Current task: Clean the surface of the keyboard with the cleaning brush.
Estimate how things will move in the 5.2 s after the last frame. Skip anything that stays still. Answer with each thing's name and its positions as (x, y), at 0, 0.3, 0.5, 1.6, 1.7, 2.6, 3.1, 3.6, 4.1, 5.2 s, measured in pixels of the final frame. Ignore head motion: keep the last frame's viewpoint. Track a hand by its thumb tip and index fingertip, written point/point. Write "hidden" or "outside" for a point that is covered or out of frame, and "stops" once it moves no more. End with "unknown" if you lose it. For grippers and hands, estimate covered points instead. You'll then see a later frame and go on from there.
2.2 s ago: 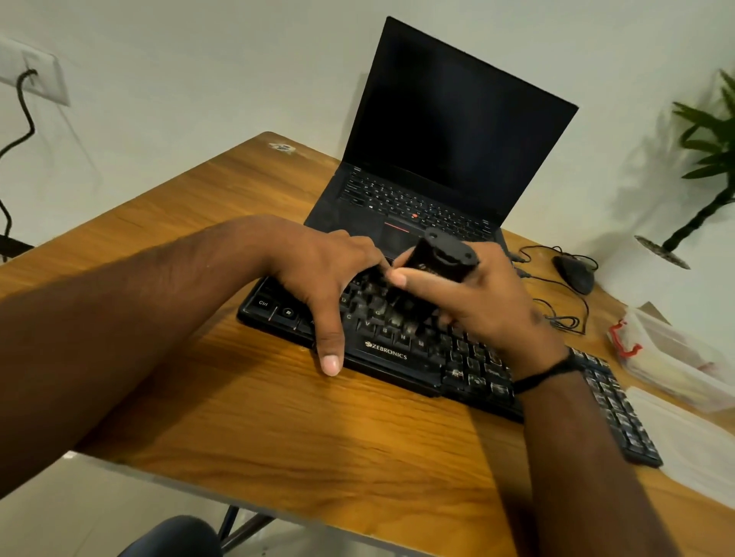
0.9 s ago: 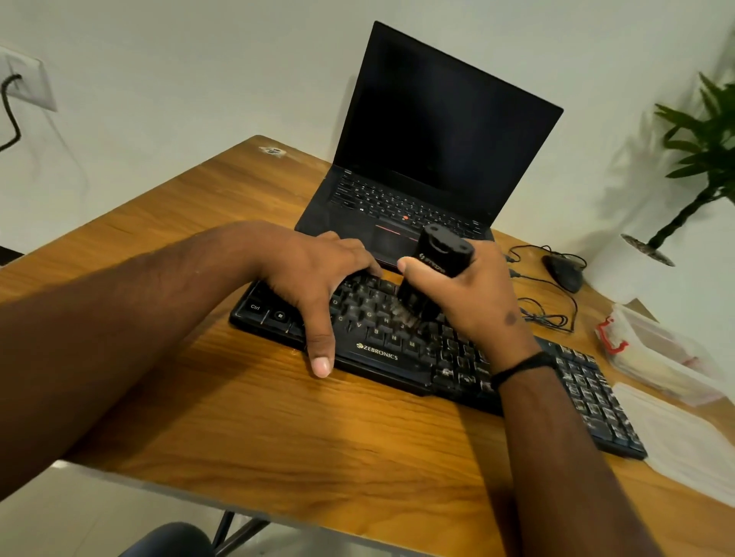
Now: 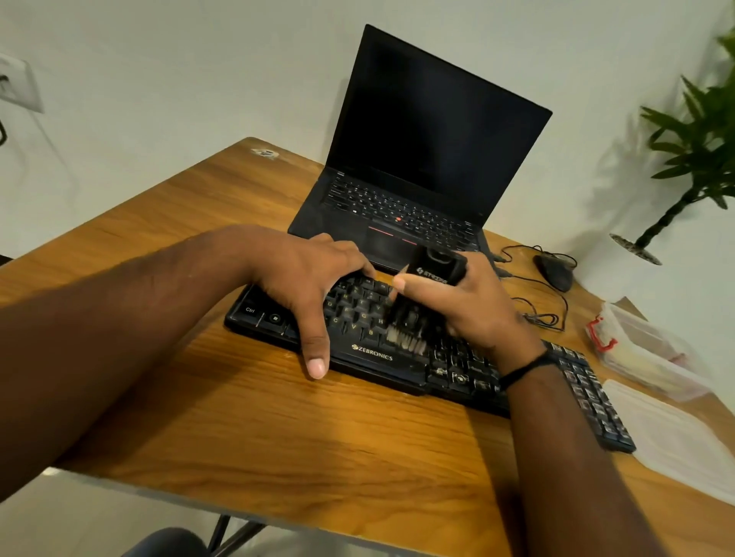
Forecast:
black and grey cleaning brush: (424, 292) (424, 286) (441, 271) (475, 260) (483, 256) (464, 268) (459, 274) (482, 271) (480, 281) (446, 273)
left hand: (320, 368)/(378, 280) (319, 361)/(376, 275) (323, 353)/(373, 277) (337, 376)/(391, 276) (372, 388)/(416, 277) (390, 384)/(427, 290) (390, 385)/(418, 289) (388, 385)/(415, 287) (394, 388)/(417, 288) (396, 386)/(413, 287)
right hand: (397, 282)/(408, 287) (396, 273)/(413, 284) (419, 243)/(435, 267) (458, 228)/(467, 257) (471, 223)/(479, 250) (447, 253)/(454, 270) (442, 279)/(450, 268) (454, 263)/(473, 263) (453, 268)/(470, 264) (420, 275)/(435, 273)

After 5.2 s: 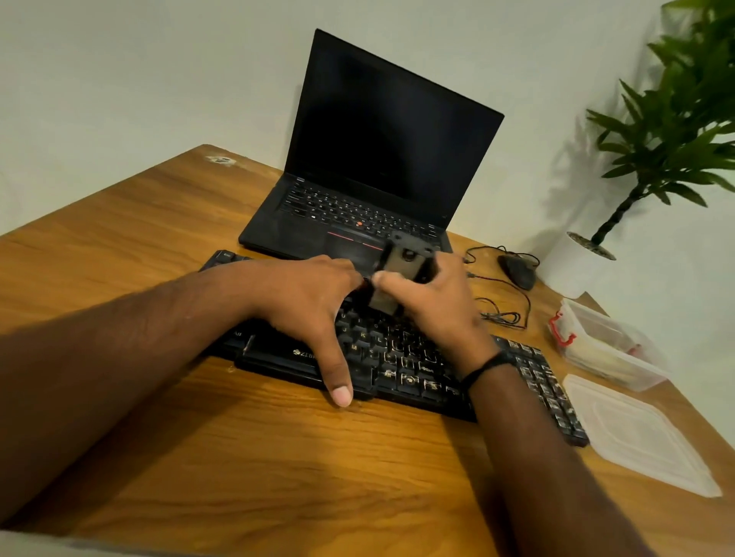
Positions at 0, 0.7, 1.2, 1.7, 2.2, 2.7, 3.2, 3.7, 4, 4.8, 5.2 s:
black and grey cleaning brush: (400, 276) (434, 278) (420, 276) (391, 273) (394, 268) (407, 277) (406, 285) (443, 299) (440, 297) (466, 301) (384, 284)
left hand: (347, 396)/(371, 291) (346, 394)/(376, 305) (347, 393)/(376, 297) (347, 391)/(374, 286) (347, 385)/(377, 290) (349, 389)/(377, 293) (348, 392)/(372, 294) (348, 391)/(376, 297) stops
right hand: (373, 279)/(387, 276) (412, 280)/(416, 269) (401, 284)/(405, 268) (368, 277)/(374, 257) (369, 268)/(378, 260) (380, 273)/(393, 268) (381, 276)/(399, 283) (418, 290)/(433, 291) (415, 293)/(431, 296) (443, 296)/(449, 283) (363, 287)/(366, 271)

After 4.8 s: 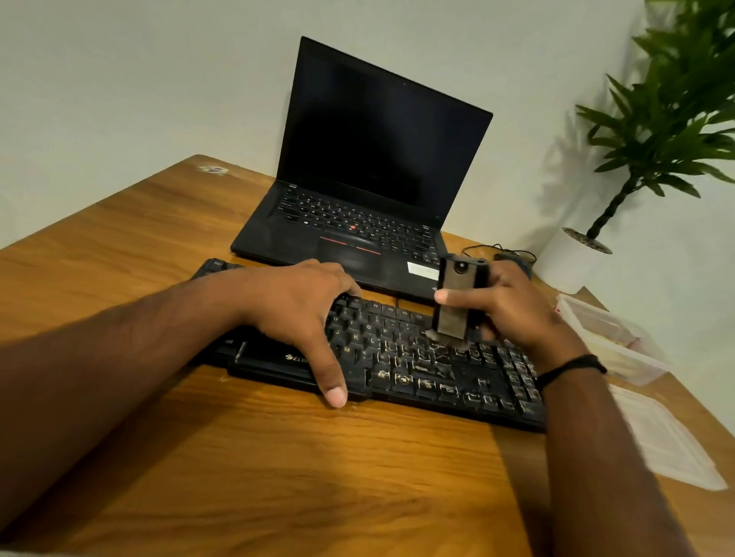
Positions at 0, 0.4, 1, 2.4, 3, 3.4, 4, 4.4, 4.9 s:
black and grey cleaning brush: (458, 301) (374, 287) (391, 273) (447, 303) (442, 322) (420, 314) (378, 300) (376, 307) (387, 303)
left hand: (342, 394)/(373, 303) (344, 400)/(370, 300) (340, 402)/(360, 288) (341, 394)/(368, 295) (341, 395)/(370, 296) (342, 392)/(369, 297) (349, 403)/(368, 306) (353, 403)/(381, 306) (342, 403)/(367, 304)
right hand: (435, 296)/(441, 283) (353, 290)/(356, 275) (366, 272)/(374, 273) (419, 290)/(434, 297) (413, 313)/(431, 322) (398, 312)/(406, 317) (359, 309)/(363, 299) (353, 315)/(360, 306) (365, 300)/(374, 301)

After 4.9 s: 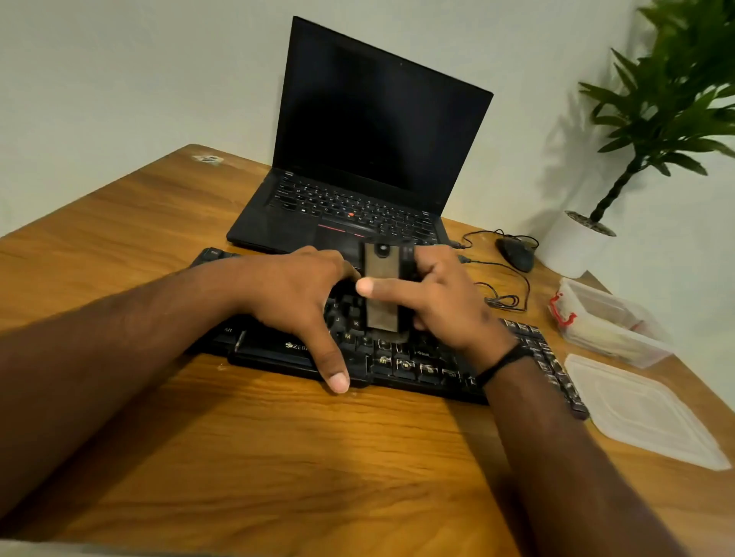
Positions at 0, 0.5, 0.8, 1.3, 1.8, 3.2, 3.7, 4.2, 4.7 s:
black and grey cleaning brush: (386, 288) (438, 295) (446, 290) (426, 290) (433, 297) (445, 299) (436, 306) (375, 283) (380, 290)
left hand: (341, 389)/(366, 291) (342, 388)/(368, 287) (341, 384)/(369, 284) (342, 383)/(369, 283) (342, 381)/(371, 286) (345, 382)/(370, 286) (346, 390)/(372, 291) (349, 389)/(370, 309) (349, 387)/(373, 303)
right hand: (363, 286)/(373, 286) (411, 289)/(426, 296) (417, 283)/(439, 293) (397, 268)/(416, 240) (388, 302)/(431, 273) (418, 303)/(427, 273) (388, 303)/(431, 282) (329, 261)/(386, 262) (363, 291)/(360, 266)

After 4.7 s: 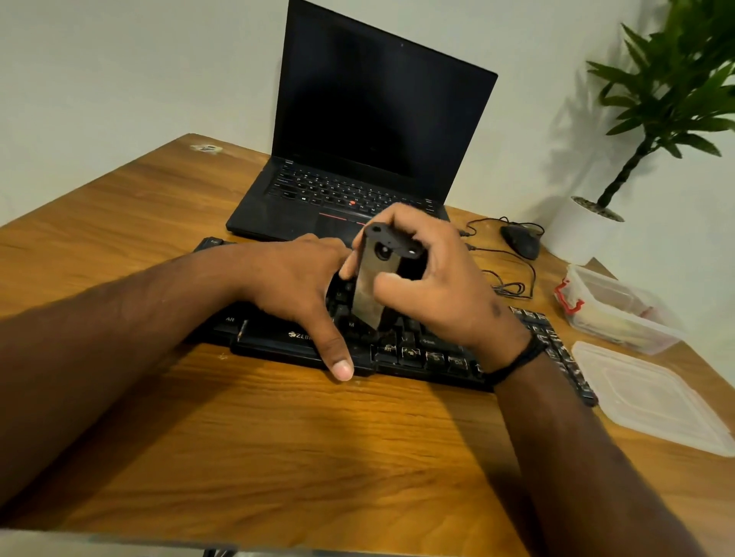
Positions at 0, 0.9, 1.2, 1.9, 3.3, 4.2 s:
black and grey cleaning brush: (382, 276) (389, 285) (461, 293) (424, 292) (450, 276) (445, 291)
left hand: (352, 374)/(376, 291) (347, 370)/(370, 281) (344, 373)/(372, 272) (344, 374)/(370, 273) (345, 375)/(382, 272) (347, 374)/(382, 271)
right hand: (365, 277)/(362, 251) (362, 298)/(367, 275) (434, 293)/(452, 293) (399, 300)/(407, 288) (417, 255)/(437, 273) (410, 276)/(429, 288)

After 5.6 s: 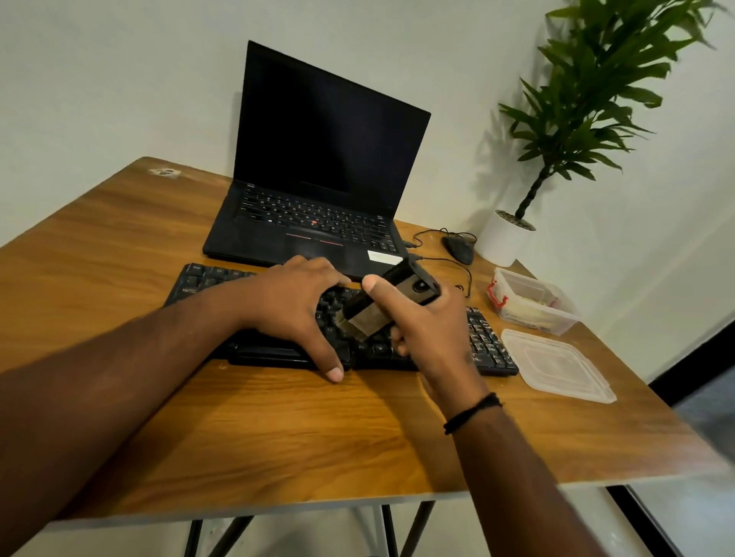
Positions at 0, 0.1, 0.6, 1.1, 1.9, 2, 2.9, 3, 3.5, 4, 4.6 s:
black and grey cleaning brush: (385, 300) (384, 297) (391, 312) (386, 319) (413, 329) (420, 323) (411, 324) (384, 319) (398, 305) (401, 318) (420, 298)
left hand: (338, 373)/(359, 283) (338, 375)/(356, 284) (334, 375)/(355, 280) (337, 374)/(356, 290) (335, 373)/(354, 279) (336, 373)/(354, 278) (337, 377)/(353, 280) (336, 374)/(353, 280) (334, 375)/(352, 272) stops
right hand: (373, 278)/(388, 302) (367, 277)/(385, 294) (362, 321)/(381, 294) (361, 343)/(361, 304) (392, 326)/(393, 306) (399, 319)/(402, 301) (396, 299)/(408, 295) (367, 299)/(380, 293) (388, 279)/(404, 279) (380, 295)/(389, 290) (392, 304)/(401, 291)

